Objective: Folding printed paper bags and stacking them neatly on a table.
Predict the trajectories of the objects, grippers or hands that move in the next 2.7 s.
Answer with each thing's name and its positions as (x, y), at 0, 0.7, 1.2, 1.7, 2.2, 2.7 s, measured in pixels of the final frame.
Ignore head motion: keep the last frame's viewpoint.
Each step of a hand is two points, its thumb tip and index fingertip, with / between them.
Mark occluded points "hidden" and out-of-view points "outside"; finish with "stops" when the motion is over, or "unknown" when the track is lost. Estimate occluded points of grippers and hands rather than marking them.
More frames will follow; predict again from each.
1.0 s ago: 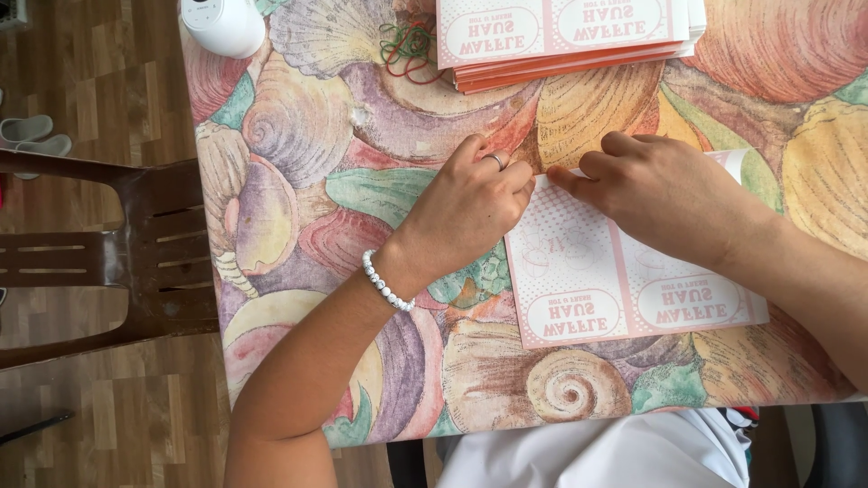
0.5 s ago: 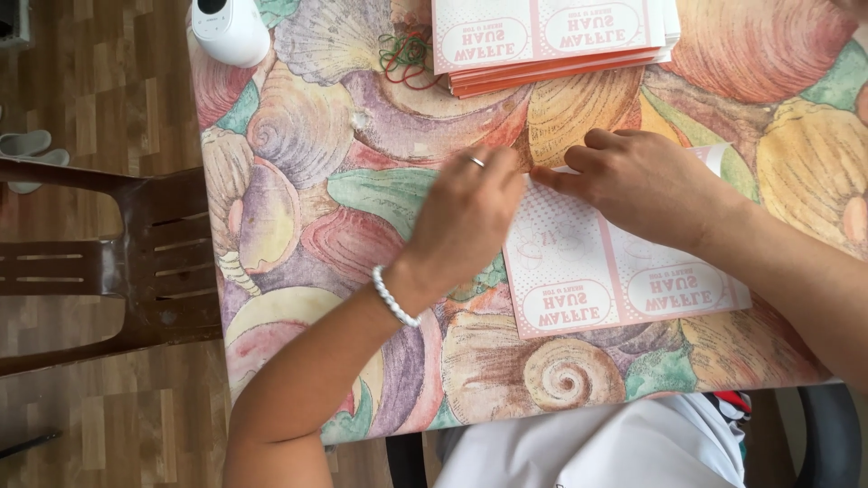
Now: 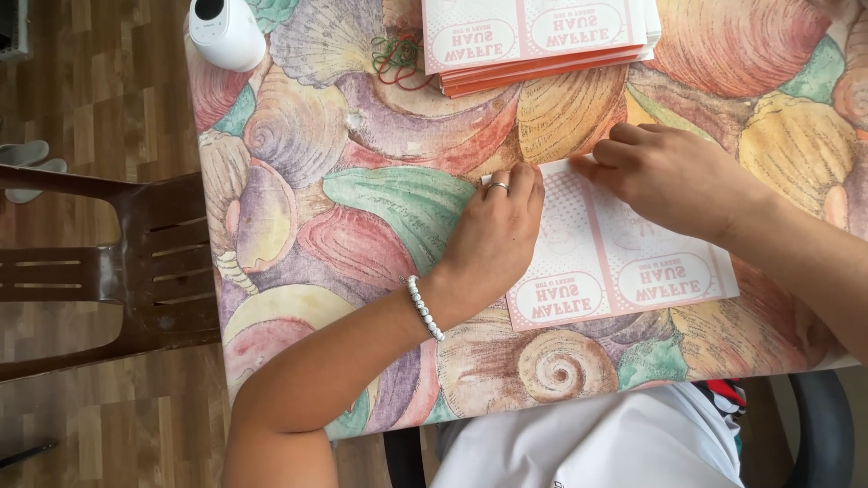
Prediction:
left hand: (525, 208)/(531, 170) (538, 196)/(553, 167) (558, 191)/(596, 151) (554, 190)/(590, 154) (528, 194)/(563, 165) (490, 199)/(517, 176)
right hand: (615, 171)/(577, 164) (651, 164)/(604, 153) (673, 157)/(648, 153) (678, 153)/(624, 148) (722, 146)/(692, 138) (651, 169)/(634, 157)

